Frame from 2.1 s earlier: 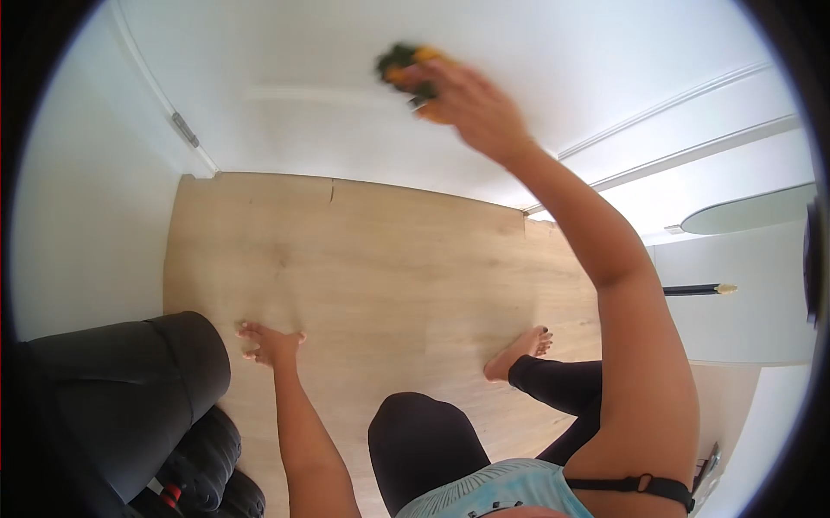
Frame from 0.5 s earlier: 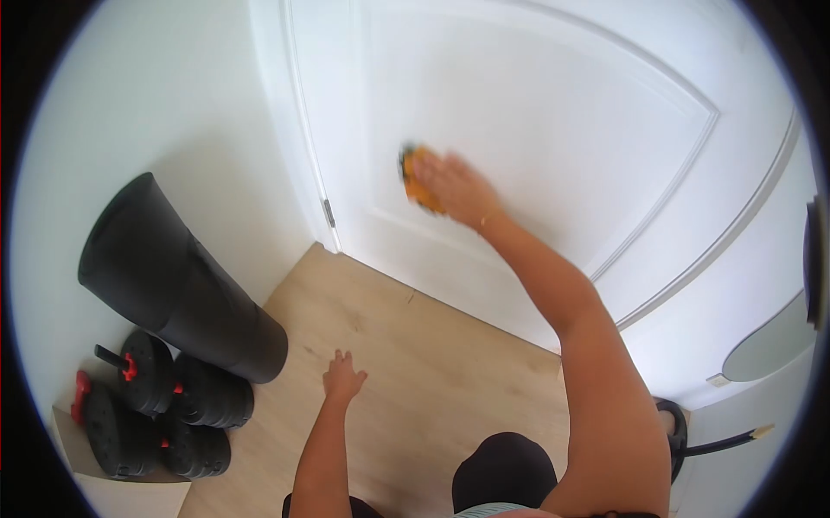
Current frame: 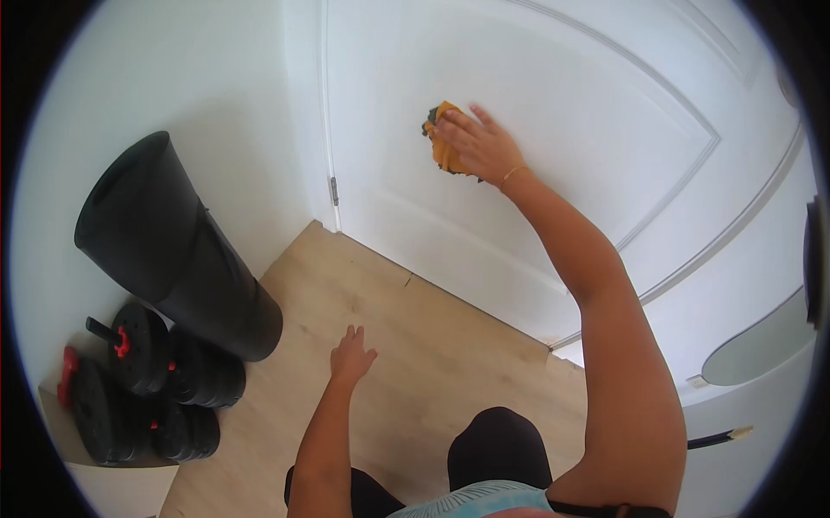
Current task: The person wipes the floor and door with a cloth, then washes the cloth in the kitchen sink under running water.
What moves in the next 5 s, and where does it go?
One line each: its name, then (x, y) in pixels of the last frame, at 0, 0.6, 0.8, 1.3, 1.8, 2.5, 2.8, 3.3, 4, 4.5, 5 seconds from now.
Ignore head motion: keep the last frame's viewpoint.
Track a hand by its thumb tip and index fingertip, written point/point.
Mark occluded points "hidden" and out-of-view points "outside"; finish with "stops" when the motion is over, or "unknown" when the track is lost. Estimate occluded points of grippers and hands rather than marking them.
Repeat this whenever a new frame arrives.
orange and dark green cloth: (447, 139) (424, 203) (526, 191) (563, 288) (633, 278) (561, 295) (579, 277) (512, 267) (542, 261) (522, 327) (485, 304)
left hand: (374, 353)/(358, 329) (382, 363)/(370, 346) (379, 364)/(370, 348) (389, 372)/(385, 355) (395, 370)/(392, 354) (391, 377)/(389, 361) (386, 384)/(384, 367) unknown
right hand: (464, 140)/(437, 123) (442, 213)/(423, 196) (538, 203)/(530, 181) (577, 299)/(567, 285) (613, 278)/(641, 272) (563, 297)/(566, 283) (573, 282)/(574, 268) (514, 271)/(506, 254) (539, 264)/(525, 247) (507, 341)/(502, 325) (466, 318)/(465, 302)

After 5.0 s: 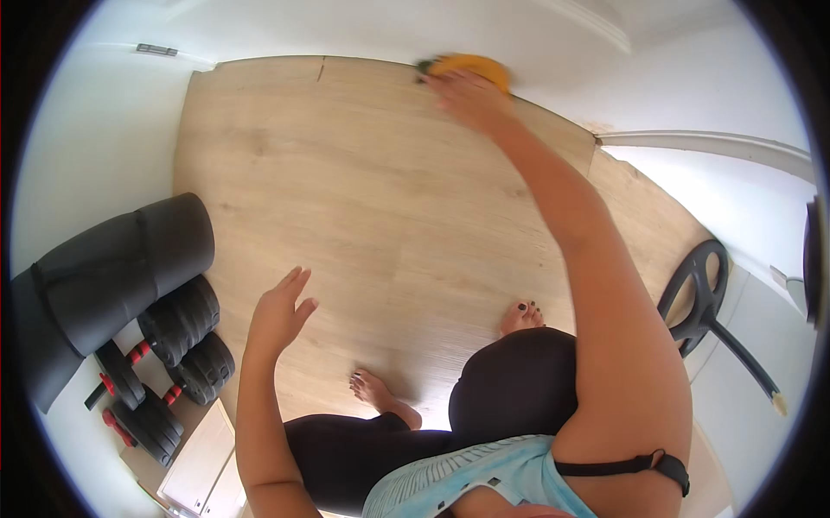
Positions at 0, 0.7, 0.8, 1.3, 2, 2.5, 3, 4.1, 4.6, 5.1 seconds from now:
orange and dark green cloth: (467, 71) (550, 108) (589, 130) (579, 120) (588, 120) (579, 122) (561, 121) (554, 124) (572, 127) (616, 119)
left hand: (312, 303)/(307, 272) (319, 289)/(315, 258) (318, 293)/(315, 264) (347, 275)/(349, 245) (343, 281)/(342, 252) (346, 282)/(346, 255) (338, 282)/(339, 256) stops
right hand: (437, 104)/(429, 74) (516, 137)/(512, 103) (575, 150)/(571, 121) (559, 117)/(593, 109) (595, 115)/(595, 109) (586, 116)/(589, 108) (586, 124)/(584, 124) (590, 125)/(594, 122) (603, 131)/(602, 128) (646, 125)/(653, 124)

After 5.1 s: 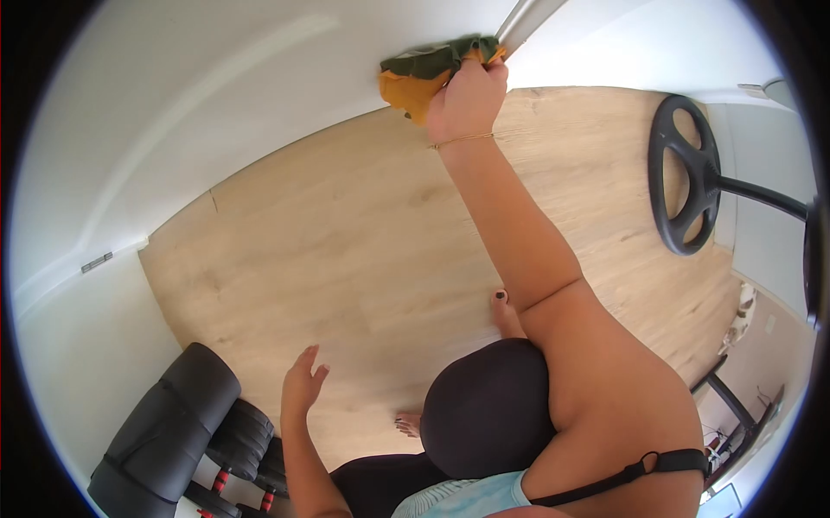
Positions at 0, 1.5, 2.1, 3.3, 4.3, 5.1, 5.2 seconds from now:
orange and dark green cloth: (432, 74) (409, 100) (274, 136) outside (599, 8) (531, 89) (515, 90)
left hand: (325, 367)/(315, 345) (325, 401)/(309, 381) (312, 417)/(296, 398) (322, 365)/(310, 342) (343, 282)/(305, 249) stops
right hand: (466, 52)/(477, 42) (420, 91)/(410, 86) (305, 123)/(303, 114) outside outside/(643, 12) (521, 84)/(532, 76) (512, 87)/(524, 79)

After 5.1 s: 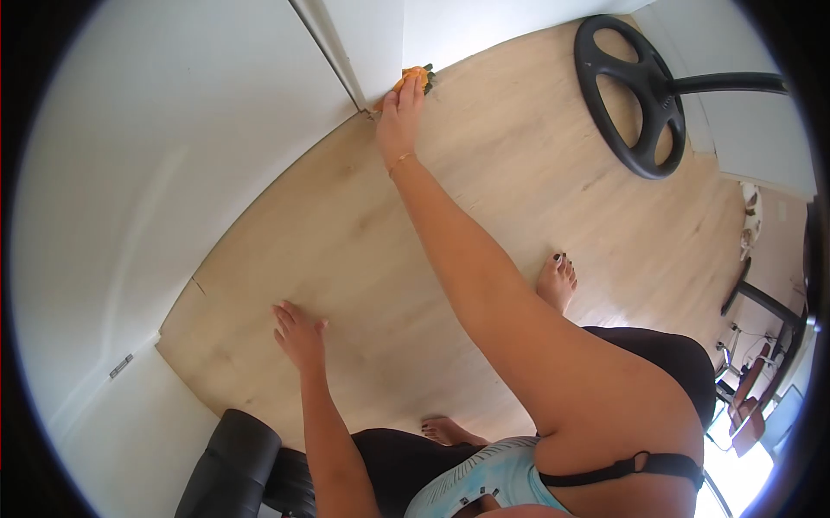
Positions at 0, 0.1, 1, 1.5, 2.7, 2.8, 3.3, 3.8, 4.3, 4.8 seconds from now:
orange and dark green cloth: (410, 84) (396, 93) (382, 169) (332, 299) (567, 224) (568, 282) (674, 206) (565, 112) (460, 134) (565, 265)
left hand: (321, 323)/(281, 303) (321, 322)/(281, 302) (319, 322)/(279, 301) (319, 321)/(278, 301) (364, 295)/(334, 276) (451, 275)/(429, 246) (506, 257)/(497, 215) (511, 256)/(500, 209) (517, 254)/(505, 208) (505, 254)/(499, 210)
right hand: (394, 87)/(409, 70) (388, 93)/(403, 77) (377, 182)/(365, 157) (328, 313)/(311, 294) (557, 253)/(546, 231) (566, 302)/(552, 290) (661, 202)/(668, 191) (544, 122)/(545, 93) (447, 154)/(436, 130) (561, 291)/(553, 274)

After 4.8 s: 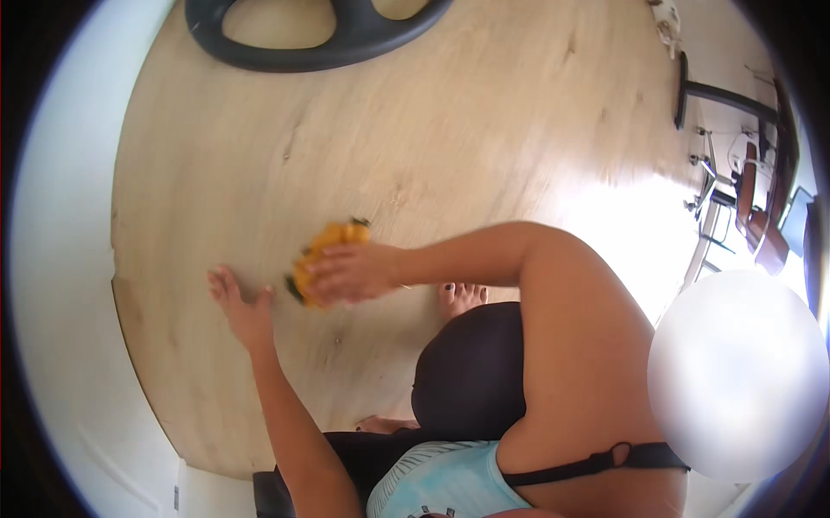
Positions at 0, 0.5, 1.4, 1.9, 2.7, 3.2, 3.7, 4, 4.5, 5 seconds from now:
orange and dark green cloth: (327, 259) (496, 93) (295, 379) (150, 278) (262, 340) (390, 500) hidden hidden hidden hidden
left hand: (266, 291)/(220, 267) (263, 285)/(220, 266) outside outside (227, 490)/(209, 483) outside unknown
right hand: (338, 293)/(313, 285) (449, 88)/(460, 63) (325, 392)/(306, 398) (146, 302)/(135, 290) (285, 360)/(269, 365) (376, 503)/(325, 486) unknown

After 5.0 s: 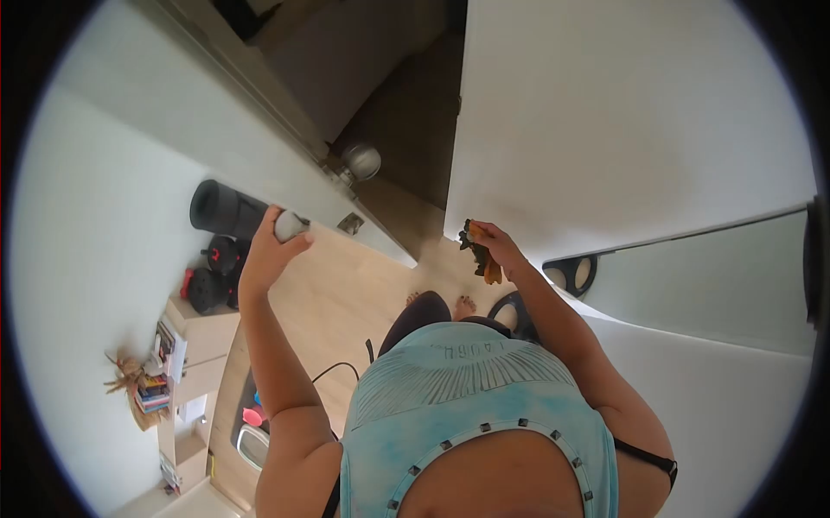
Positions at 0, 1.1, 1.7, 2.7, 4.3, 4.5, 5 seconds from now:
orange and dark green cloth: (480, 251) (559, 338) (610, 96) (735, 78) (764, 112) (790, 173) hidden
white panelled door with silver knob: (240, 117) (173, 477) hidden hidden hidden hidden hidden
left hand: (309, 234)/(300, 216) outside unknown
right hand: (474, 240)/(469, 226) (539, 314)/(528, 305) (627, 112)/(529, 100) (738, 82)/(722, 84) (759, 99)/(753, 98) (788, 162)/(784, 157) unknown

